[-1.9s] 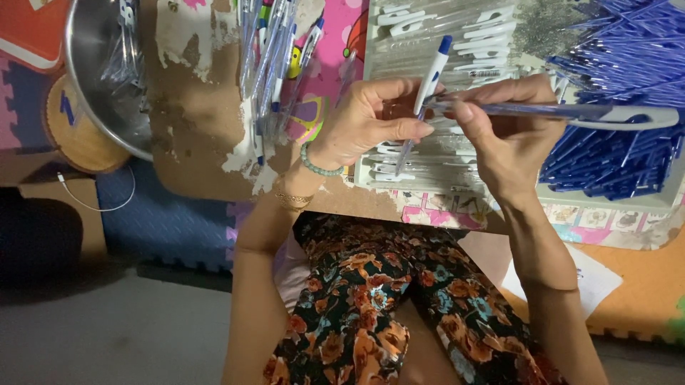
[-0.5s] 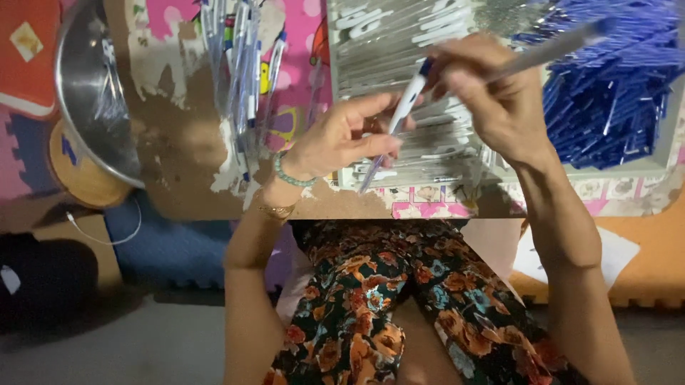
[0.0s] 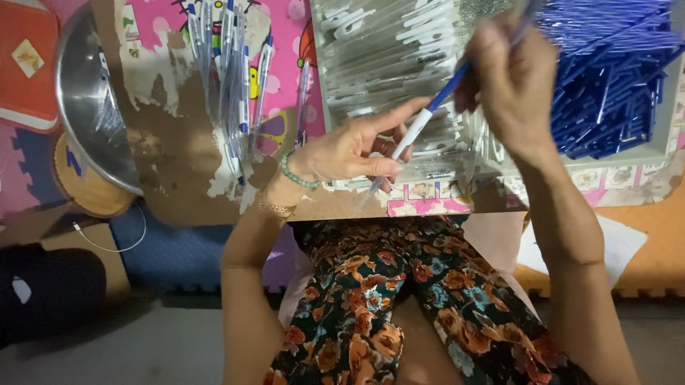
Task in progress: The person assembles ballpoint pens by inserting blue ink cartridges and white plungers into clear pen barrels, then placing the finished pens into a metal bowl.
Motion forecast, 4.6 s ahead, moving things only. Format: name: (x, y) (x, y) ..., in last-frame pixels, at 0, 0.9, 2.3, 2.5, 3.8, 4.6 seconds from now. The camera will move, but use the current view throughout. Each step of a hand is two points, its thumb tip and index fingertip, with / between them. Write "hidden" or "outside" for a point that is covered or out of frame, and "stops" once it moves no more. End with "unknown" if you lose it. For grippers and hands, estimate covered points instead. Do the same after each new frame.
clear pen with white clip and blue button: (522, 24) (577, 32) hidden (539, 35) hidden (530, 58)
clear pen barrel with white clip: (401, 150) (424, 136) (487, 84) (504, 91) hidden hidden
left hand: (401, 172)/(423, 103) (431, 148)/(472, 84) (500, 92)/(526, 7) (513, 124)/(521, 23) (229, 62)/(229, 65) (397, 85)/(409, 53)
right hand: (486, 28)/(469, 65) (534, 51)/(518, 49) (655, 24)/(620, 61) (536, 67)/(525, 48) (539, 4)/(531, 39) (456, 106)/(433, 106)

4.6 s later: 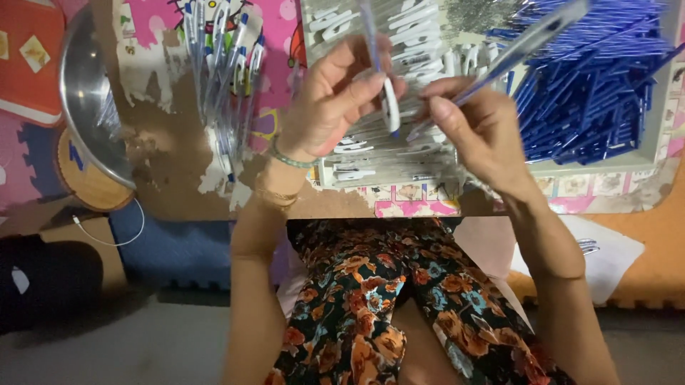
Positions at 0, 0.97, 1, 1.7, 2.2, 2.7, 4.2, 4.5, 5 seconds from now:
clear pen with white clip and blue button: (508, 59) hidden hidden hidden hidden (656, 72) (507, 117) (460, 196) (523, 59)
clear pen barrel with white clip: (380, 70) (350, 82) (335, 82) (297, 114) (274, 115) (242, 118) (392, 122) (394, 114) (398, 148)
pale tray of pen parts: (487, 70) (487, 70) (487, 70) (480, 68) (451, 69) (413, 74) (409, 79) stops
dark blue pen plunger: (394, 133) (367, 27) (347, 25) (300, 64) (277, 69) (241, 67) (405, 60) (407, 50) (439, 102)
left hand: (379, 84)/(390, 52) (353, 104)/(365, 82) (342, 97)/(351, 83) (307, 116)/(312, 102) (280, 123)/(286, 107) (251, 116)/(256, 106) (391, 142)/(397, 104) (395, 135)/(395, 99) (395, 162)/(419, 140)
right hand: (435, 105)/(416, 106) (640, 35)/(631, 19) (668, 37)/(656, 16) unknown

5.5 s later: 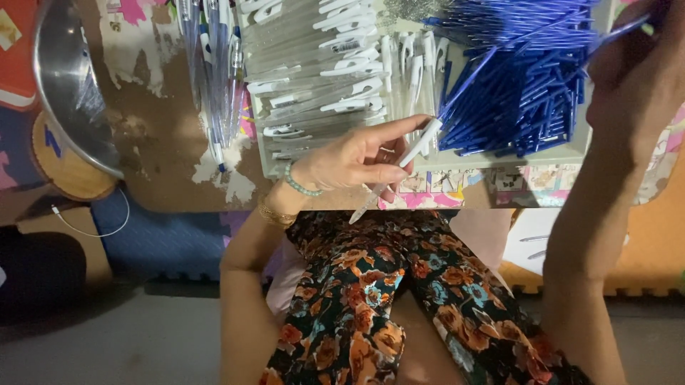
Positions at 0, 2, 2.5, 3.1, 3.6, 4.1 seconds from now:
clear pen with white clip and blue button: (621, 32) hidden (453, 32) (501, 19) (509, 19) (448, 29)
clear pen barrel with white clip: hidden hidden hidden (183, 45) (183, 62) (393, 106)
left hand: (403, 178)/(426, 114) (401, 96)/(417, 62) (194, 41)/(186, 42) (185, 76)/(187, 78) (181, 94)/(188, 95) (388, 140)/(390, 112)

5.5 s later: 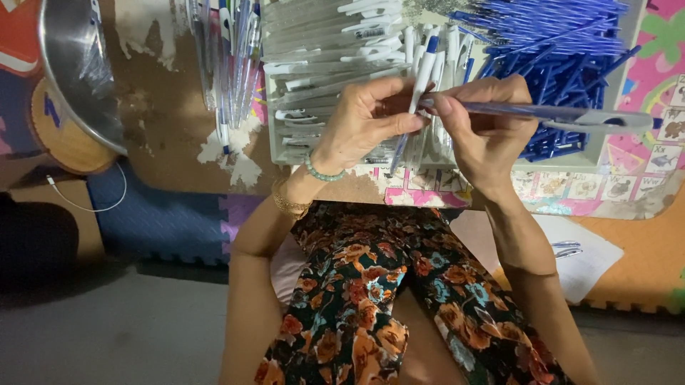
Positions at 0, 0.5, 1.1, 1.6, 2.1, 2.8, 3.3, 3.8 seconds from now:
clear pen with white clip and blue button: (541, 112) (466, 189) (515, 43) (633, 31) (538, 29) hidden hidden hidden
clear pen barrel with white clip: (414, 105) (412, 99) (422, 145) (409, 162) (449, 57) hidden hidden hidden
dark blue pen plunger: (432, 45) (430, 38) (467, 102) hidden hidden hidden hidden hidden
left hand: (420, 126)/(425, 96) (424, 119)/(424, 87) (428, 166)/(452, 112) (425, 173)/(456, 105) (441, 55)/(454, 48) (452, 11)/(430, 25) (432, 3)/(412, 15) unknown
right hand: (437, 90)/(461, 94) (410, 126)/(419, 128) (473, 82)/(471, 103) (589, 51)/(557, 74) (508, 46)/(472, 42) (548, 0)/(542, 2) outside/(592, 20) (612, 1)/(590, 22)

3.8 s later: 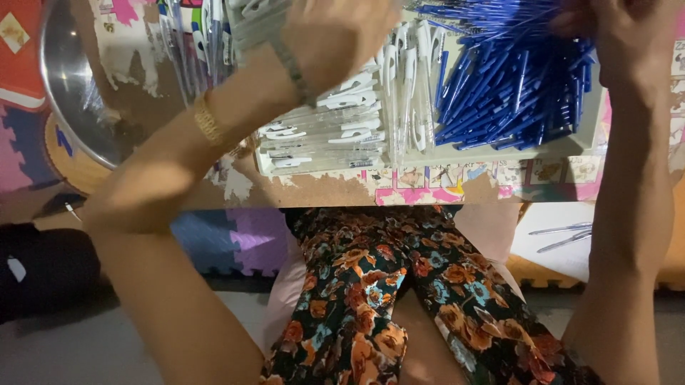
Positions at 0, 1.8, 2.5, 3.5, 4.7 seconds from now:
clear pen with white clip and blue button: hidden hidden (398, 70) (532, 77) (566, 14)
clear pen barrel with white clip: hidden hidden (348, 70) (396, 82) (404, 114)
dark blue pen plunger: hidden hidden hidden (401, 9) (446, 54)
right hand: outside outside (389, 122)/(374, 122) (432, 74)/(451, 66) (466, 38)/(444, 16)

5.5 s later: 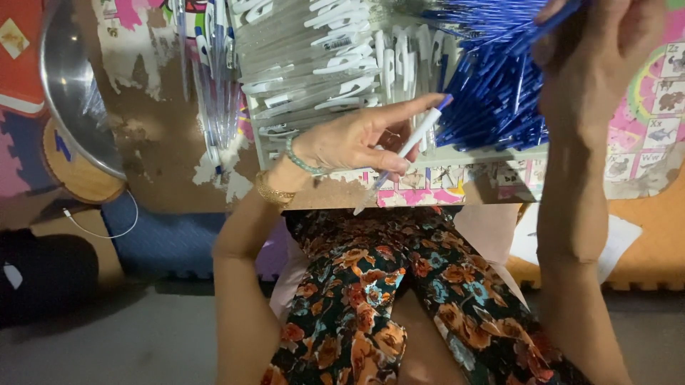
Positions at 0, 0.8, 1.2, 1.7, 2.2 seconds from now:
clear pen barrel with white clip: (398, 158) (402, 107) (370, 72) (423, 6) (403, 43)
blue ink cartridge: (444, 102) (462, 49) hidden hidden hidden
left hand: (408, 173)/(438, 97) (402, 126)/(441, 53) (367, 92)/(408, 25) (442, 18)/(423, 4) (424, 61)/(416, 53)
right hand: outside (488, 15)/(487, 44) unknown

